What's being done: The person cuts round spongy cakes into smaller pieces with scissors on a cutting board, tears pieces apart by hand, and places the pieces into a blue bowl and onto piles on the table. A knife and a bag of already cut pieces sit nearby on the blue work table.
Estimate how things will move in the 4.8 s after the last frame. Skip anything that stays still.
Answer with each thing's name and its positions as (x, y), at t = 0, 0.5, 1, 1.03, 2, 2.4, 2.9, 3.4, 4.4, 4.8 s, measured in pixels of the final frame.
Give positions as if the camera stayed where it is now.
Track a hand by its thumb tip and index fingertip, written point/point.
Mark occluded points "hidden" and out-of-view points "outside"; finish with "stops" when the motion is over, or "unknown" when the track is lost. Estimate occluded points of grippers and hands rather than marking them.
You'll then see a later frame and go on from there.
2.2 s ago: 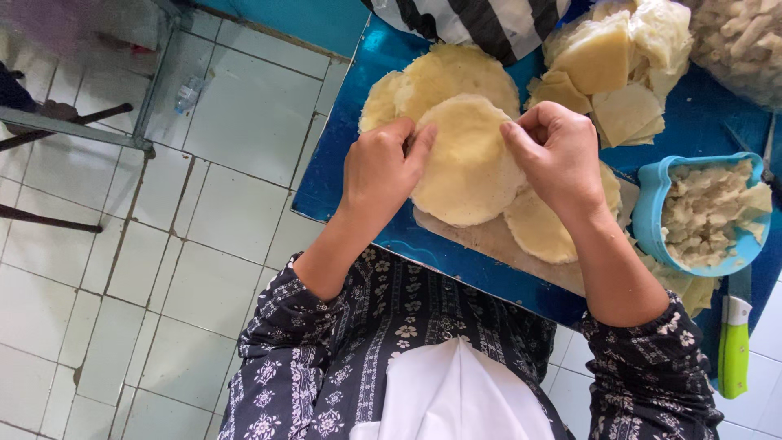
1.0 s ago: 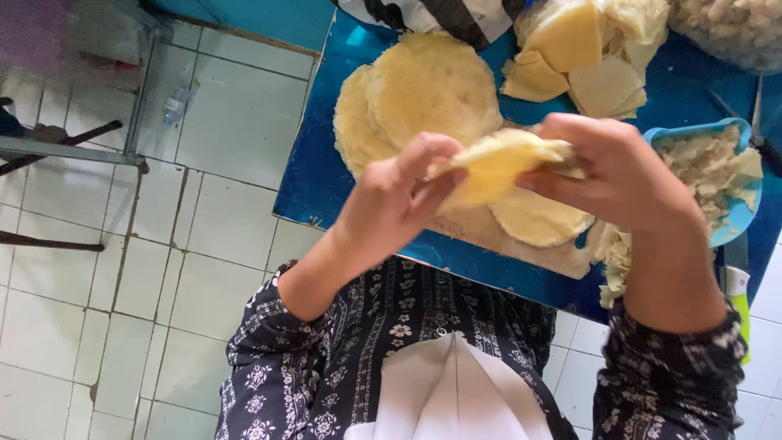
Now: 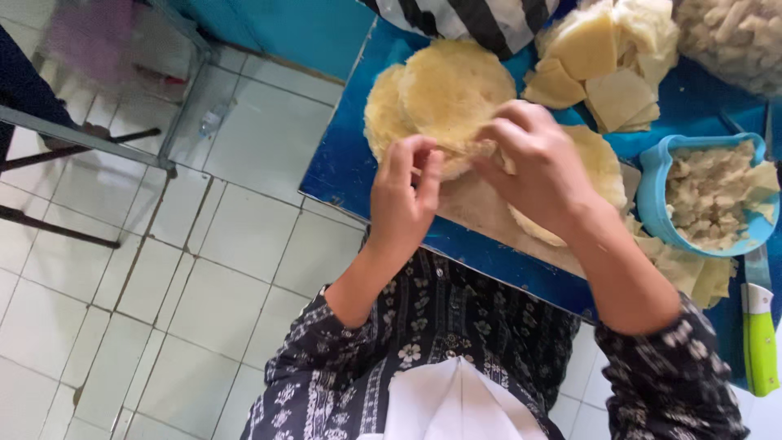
bunch of round yellow pastry sheets: (455, 95) (492, 51) (460, 302) (466, 303) (440, 293) (353, 233) (415, 218) (473, 209) (461, 222) (428, 248)
bunch of round yellow pastry sheets: hidden hidden hidden hidden (484, 284) (628, 161) (463, 141) stops
left hand: (447, 157)/(442, 141) (428, 162)/(424, 132) (421, 297)/(462, 283) (429, 306)/(464, 283) (407, 289)/(426, 267) (325, 237)/(343, 214) (378, 246)/(417, 213) (451, 258)/(464, 215) (417, 221)/(441, 210) (389, 235)/(412, 223)
right hand: (486, 161)/(493, 144) (513, 83)/(521, 77) (438, 352)/(443, 338) (444, 350)/(449, 339) (495, 287)/(486, 250) (577, 185)/(604, 165) (413, 268)/(424, 251) (467, 260)/(470, 253) (518, 234)/(525, 203) (465, 257)/(451, 230)

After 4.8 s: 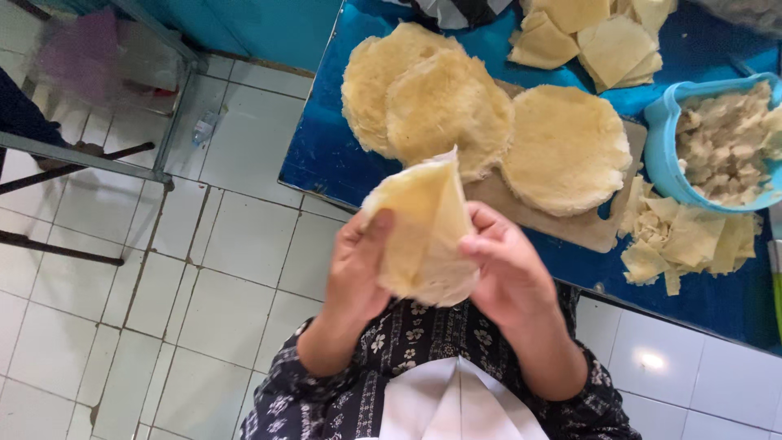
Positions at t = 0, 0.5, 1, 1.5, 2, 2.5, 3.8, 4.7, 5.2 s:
bunch of round yellow pastry sheets: (422, 230) (395, 216) (318, 135) (442, 111) (464, 120) (458, 117) (441, 140) (469, 125) (459, 146)
thin round pastry sheet: hidden (440, 194) (682, 104) (525, 76) (525, 76) (525, 76) hidden hidden hidden
left hand: (382, 221)/(406, 207) (355, 203)/(381, 192) (292, 130)/(313, 112) (401, 165)/(431, 132) (452, 182)/(455, 147) (441, 173)/(440, 137) (410, 181)/(431, 144) (450, 185)/(451, 138) (445, 173)/(440, 135)
right hand: (463, 237)/(447, 211) (472, 211)/(469, 202) (650, 133)/(687, 113) (449, 199)/(455, 163) (470, 175)/(471, 167) (460, 176)/(484, 127) (445, 191)/(454, 161) (462, 174)/(466, 160) (470, 170)/(467, 165)

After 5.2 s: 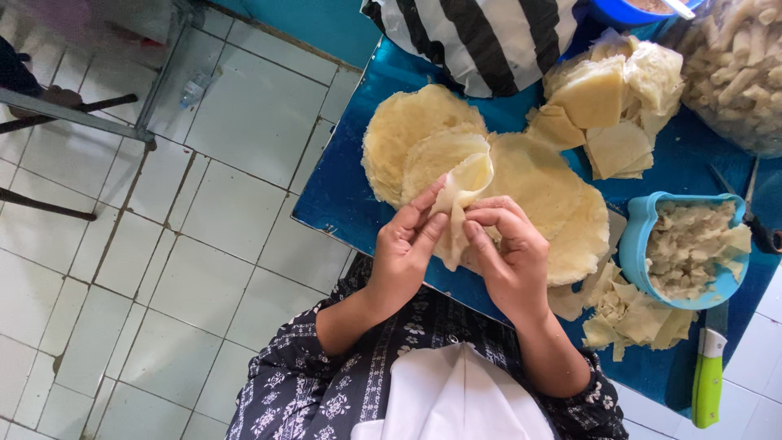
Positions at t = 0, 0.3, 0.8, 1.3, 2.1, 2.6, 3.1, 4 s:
bunch of round yellow pastry sheets: (462, 199) (473, 203) (469, 197) (464, 206) (450, 201) (440, 212) (441, 215) (417, 209)
left hand: (444, 221)/(445, 183) (455, 236)/(454, 198) (446, 231)/(447, 181) (437, 221)/(438, 176) (454, 233)/(443, 179) (435, 237)/(438, 211) (417, 222)/(429, 209) (387, 215)/(400, 199)
right hand: (468, 226)/(466, 221) (473, 223)/(468, 219) (453, 231)/(459, 217) (459, 227)/(460, 220) (474, 224)/(477, 203) (464, 223)/(457, 221) (479, 218)/(460, 195) (497, 232)/(506, 217)

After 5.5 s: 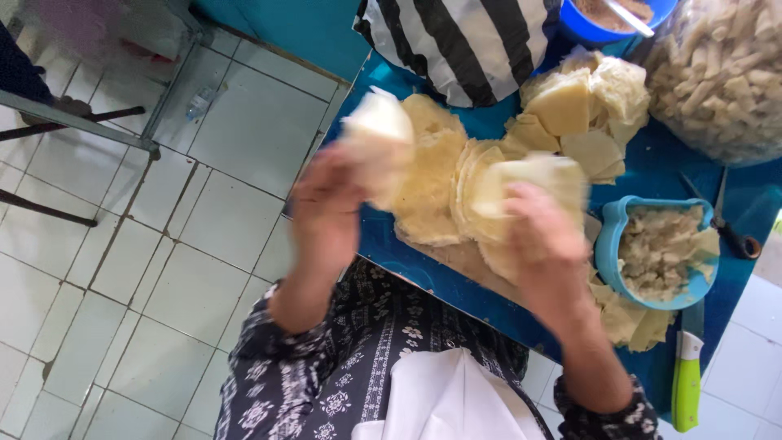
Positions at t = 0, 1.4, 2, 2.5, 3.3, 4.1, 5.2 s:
bunch of round yellow pastry sheets: (430, 189) (467, 166) (439, 182) (465, 216) (460, 227) (448, 198) (442, 209)
left hand: (354, 181)/(357, 155) (442, 168)/(442, 162) (379, 178)/(439, 158) (442, 248)/(465, 167) (429, 240)/(443, 159) (400, 206)/(449, 178) (438, 205)/(441, 192)
right hand: (531, 230)/(532, 210) (481, 180)/(480, 176) (435, 247)/(425, 206) (476, 202)/(473, 193) (457, 213)/(467, 196) (434, 223)/(437, 213) (469, 192)/(465, 183)

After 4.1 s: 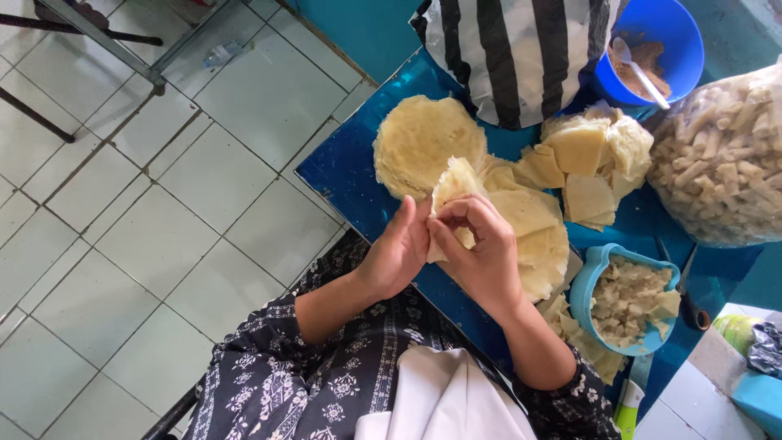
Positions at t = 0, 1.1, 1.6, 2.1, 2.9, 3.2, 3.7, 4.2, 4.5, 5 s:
bunch of round yellow pastry sheets: (456, 202) (444, 211) (415, 178) (431, 196) (455, 231) (451, 229) (461, 219) (458, 218) (460, 234) (428, 231)
thin folded pastry sheet: hidden hidden (548, 207) (510, 215) hidden hidden hidden hidden hidden hidden
left hand: (405, 200)/(454, 188) (438, 211)/(443, 199) (370, 163)/(382, 157) (411, 191)/(431, 182) (458, 241)/(456, 226) (447, 234)/(443, 221) (452, 254)/(455, 228) (417, 214)/(421, 209) (419, 216)/(440, 207) (375, 196)/(382, 192)
right hand: (432, 225)/(437, 216) (470, 206)/(469, 197) (626, 206)/(624, 198) (499, 243)/(513, 225) (480, 246)/(481, 234) (469, 252)/(471, 235) (467, 246)/(461, 245) (485, 229)/(481, 220) (477, 223)/(475, 218) (568, 263)/(559, 237)

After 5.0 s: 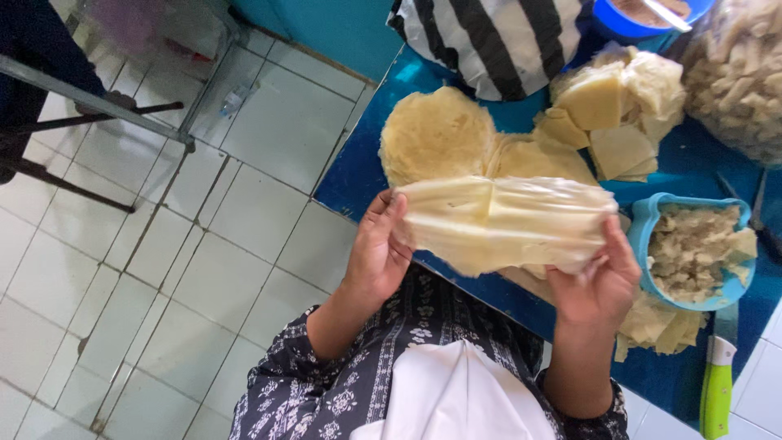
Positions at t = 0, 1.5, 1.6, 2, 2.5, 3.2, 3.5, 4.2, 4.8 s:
bunch of round yellow pastry sheets: (452, 222) (439, 165) (446, 166) (436, 157) (436, 157) (436, 157) hidden hidden hidden
thin round pastry sheet: (552, 222) (542, 189) (576, 205) (586, 200) (493, 228) (437, 212) (435, 180) (433, 164) (433, 164)
left hand: (396, 198)/(402, 193) (427, 145)/(429, 104) (447, 187)/(453, 140) (443, 191)/(443, 137) (465, 222)/(492, 218) (411, 194)/(413, 190) (413, 142)/(408, 141) (424, 175)/(420, 158) (473, 210)/(483, 202)
right hand: (616, 220)/(600, 194) (536, 140)/(543, 138) (595, 164)/(601, 168) (534, 212)/(548, 207) (472, 286)/(475, 272) (487, 214)/(486, 204) (487, 160)/(491, 159) (517, 253)/(529, 236) (520, 227)/(526, 218)

